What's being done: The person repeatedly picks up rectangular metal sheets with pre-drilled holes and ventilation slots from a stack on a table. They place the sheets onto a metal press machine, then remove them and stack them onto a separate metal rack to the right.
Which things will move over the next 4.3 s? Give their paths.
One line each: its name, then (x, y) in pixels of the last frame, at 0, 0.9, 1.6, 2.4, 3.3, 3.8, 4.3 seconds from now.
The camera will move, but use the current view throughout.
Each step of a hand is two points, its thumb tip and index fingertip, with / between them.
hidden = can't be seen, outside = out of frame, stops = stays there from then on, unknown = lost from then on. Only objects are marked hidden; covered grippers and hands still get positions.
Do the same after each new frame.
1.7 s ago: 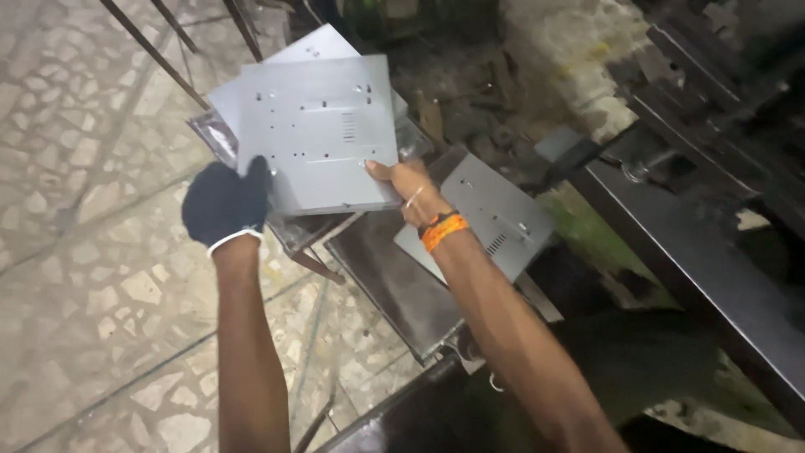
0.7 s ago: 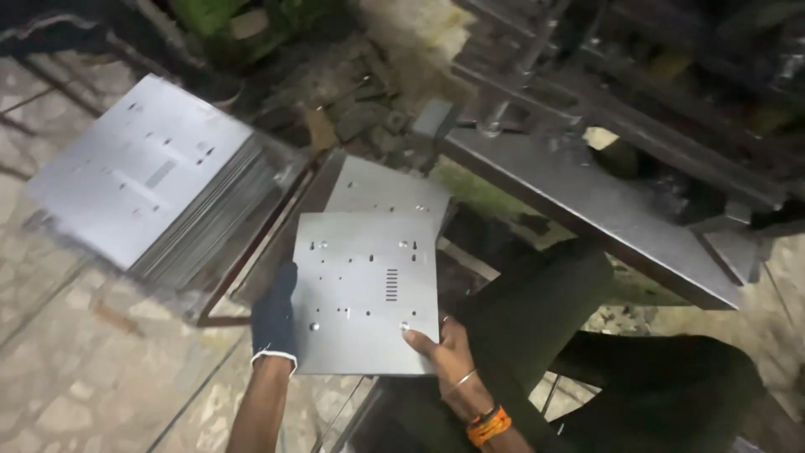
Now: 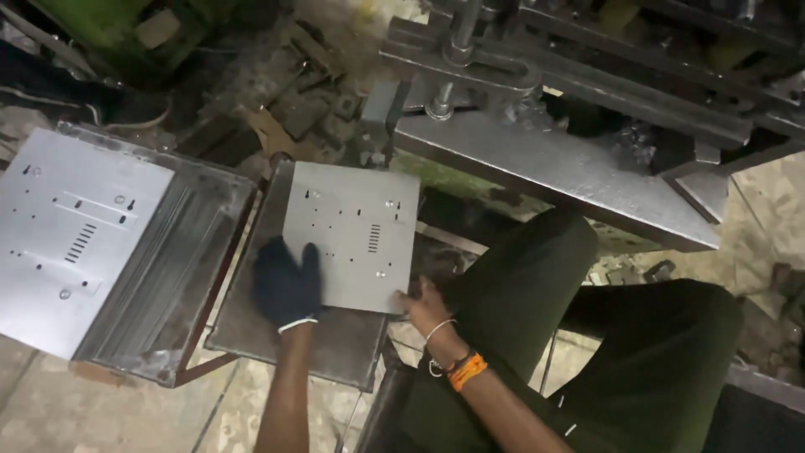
bunch of perforated metal sheets: (351, 237) (332, 238) (343, 244) stops
bunch of perforated metal sheets: (69, 239) (69, 239) (92, 211) (77, 234) (132, 291) (184, 325) (170, 322)
left hand: (304, 241)/(275, 236) (247, 277)/(232, 271) outside outside (55, 355)/(32, 329) (97, 377)/(87, 365) (76, 358)/(109, 401)
right hand: (402, 289)/(423, 272) (366, 290)/(380, 259) (281, 346)/(277, 339) (124, 280)/(128, 272) (207, 309)/(213, 296) (265, 348)/(262, 331) (252, 340)/(252, 319)

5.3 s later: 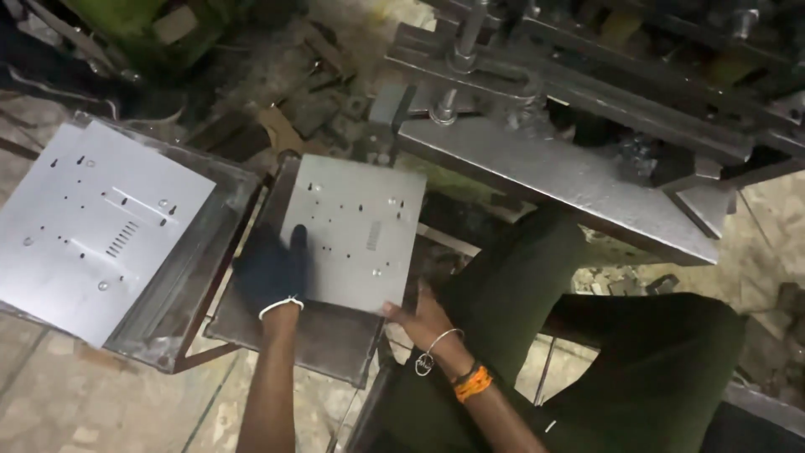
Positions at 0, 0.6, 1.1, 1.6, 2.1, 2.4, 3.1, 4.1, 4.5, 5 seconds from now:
bunch of perforated metal sheets: (353, 234) (345, 229) (319, 244) (319, 244) (319, 244) (319, 244) (319, 244) hidden hidden hidden
bunch of perforated metal sheets: (101, 232) (101, 232) (101, 232) (84, 215) (79, 217) (69, 209) (101, 286) (333, 248) (339, 239) (341, 226)
left hand: (300, 230)/(260, 225) (291, 227)/(274, 234) (97, 241)/(83, 238) outside outside outside (10, 333)/(21, 373) (239, 249)/(211, 251) (272, 244)/(258, 241) (271, 232)/(261, 232)
right hand: (388, 304)/(407, 269) (357, 304)/(363, 283) (259, 319)/(259, 286) (127, 358)/(82, 297) (141, 349)/(96, 293) (176, 339)/(173, 283) (171, 295)/(170, 278) (383, 305)/(420, 265) (362, 300)/(380, 279) (361, 288)/(374, 267)

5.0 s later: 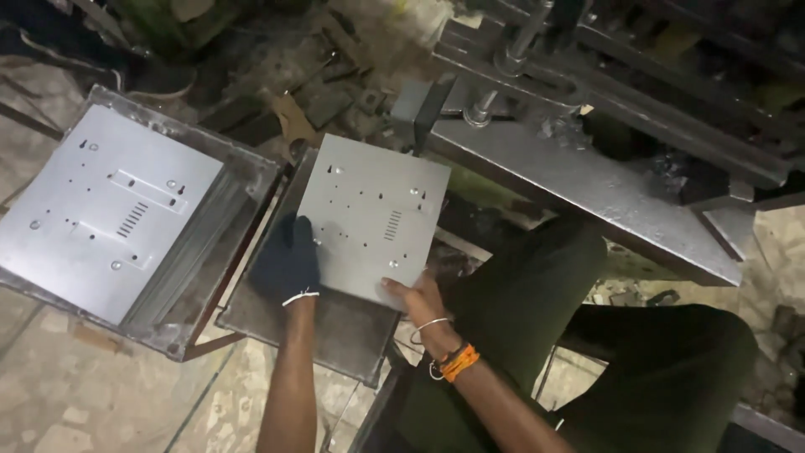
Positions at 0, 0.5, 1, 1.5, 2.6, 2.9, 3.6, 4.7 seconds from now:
bunch of perforated metal sheets: (109, 211) (109, 211) (109, 211) (109, 211) (96, 221) (97, 219) (112, 243) (269, 343)
left hand: (303, 220)/(290, 219) (276, 247)/(268, 243) (47, 220)/outside (56, 210)/(9, 217) (29, 213)/outside (32, 217)/outside (66, 274)/(31, 319) (190, 349)/(155, 329)
right hand: (386, 284)/(398, 264) (361, 293)/(409, 242) (193, 324)/(203, 271) (225, 320)/(231, 277) (161, 293)/(173, 287) (169, 279)/(176, 282) (190, 266)/(192, 263) (332, 383)/(330, 348)

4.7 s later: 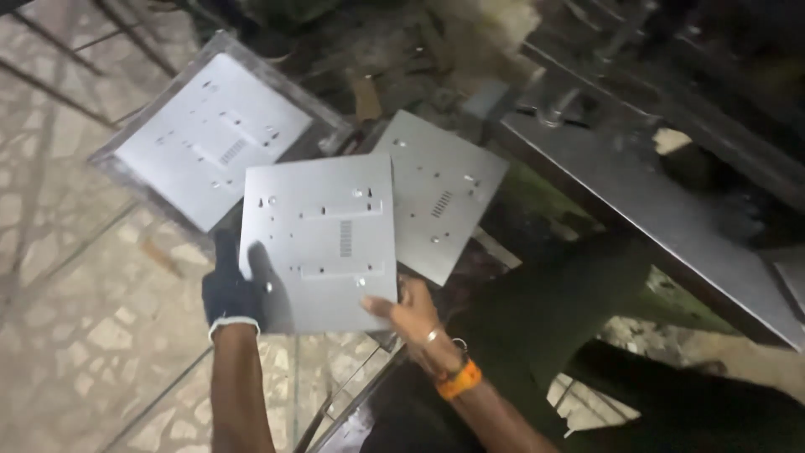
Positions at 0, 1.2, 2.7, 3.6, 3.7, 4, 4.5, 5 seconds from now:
bunch of perforated metal sheets: (320, 244) (434, 199) (456, 193) stops
bunch of perforated metal sheets: (214, 141) (214, 141) (214, 141) (240, 149) (243, 145) (244, 151) (243, 165) (277, 228)
left hand: (251, 247)/(227, 224) (375, 194)/(372, 182) (180, 145)/(144, 126) (175, 144)/(140, 156) (174, 137)/(139, 149) (176, 150)/(139, 168) (181, 187)/(145, 208) (211, 252)/(196, 217)
right hand: (364, 298)/(368, 271) (448, 249)/(463, 238) (289, 276)/(283, 270) (272, 229)/(268, 227) (272, 229)/(274, 223) (275, 229)/(270, 221) (293, 212)/(294, 221) (323, 290)/(328, 288)

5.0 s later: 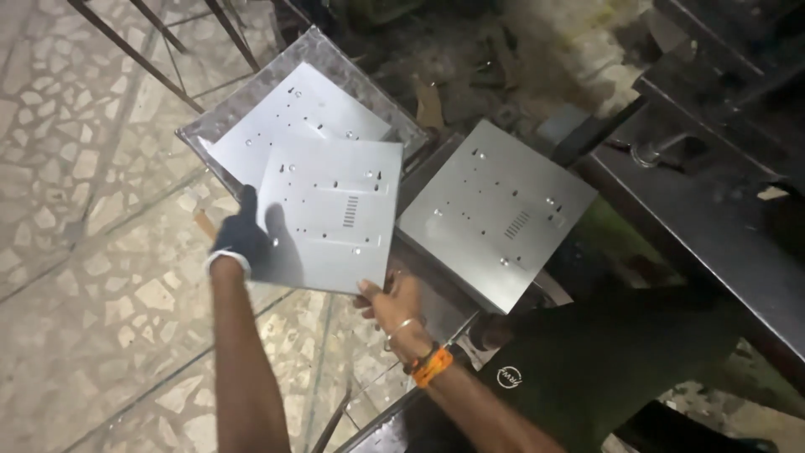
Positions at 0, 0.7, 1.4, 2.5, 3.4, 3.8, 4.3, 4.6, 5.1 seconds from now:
bunch of perforated metal sheets: (327, 214) (434, 231) (500, 217) hidden hidden hidden hidden hidden hidden
perforated metal sheet: hidden hidden hidden (518, 208) outside outside outside outside (719, 385)
left hand: (262, 227)/(254, 192) (369, 183)/(357, 178) (470, 185)/(440, 175) (469, 173)/(429, 185) outside outside outside outside (714, 316)/(725, 308)
right hand: (364, 279)/(368, 279) (468, 335)/(475, 326) (533, 290)/(547, 278) (504, 284)/(568, 270) outside outside outside outside outside

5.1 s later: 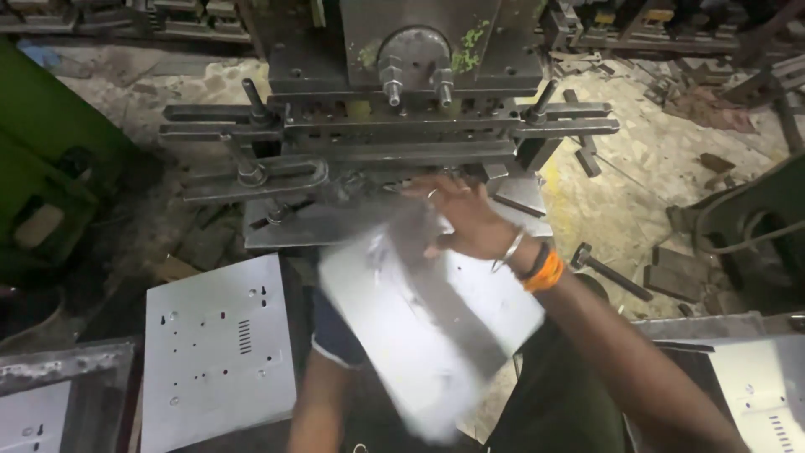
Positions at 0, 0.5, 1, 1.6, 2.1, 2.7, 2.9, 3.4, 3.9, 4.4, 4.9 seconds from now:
perforated metal sheet: (430, 315) (420, 272) (404, 206) (406, 208) (419, 215) (417, 286) (395, 301) stops
perforated metal sheet: (216, 350) (216, 350) (216, 350) (216, 350) (216, 350) (216, 350) (216, 350) (219, 350) (248, 367) (412, 219) (414, 204)
left hand: (373, 289)/(384, 271) (383, 291)/(401, 258) (366, 200)/(370, 191) (356, 196)/(361, 191) (361, 195)/(360, 183) (348, 295)/(336, 286) (265, 317)/(244, 313) (161, 396)/(138, 376) (190, 390)/(171, 400) (367, 239)/(374, 225) (360, 199)/(363, 195)
right hand: (431, 254)/(404, 199) (496, 248)/(512, 216) (477, 203)/(477, 213) (470, 202)/(483, 214) (475, 203)/(475, 195) (480, 277)/(480, 271) (411, 315)/(405, 303) (241, 427)/(252, 387) (334, 398)/(326, 385) (484, 222)/(480, 213) (476, 198)/(472, 199)

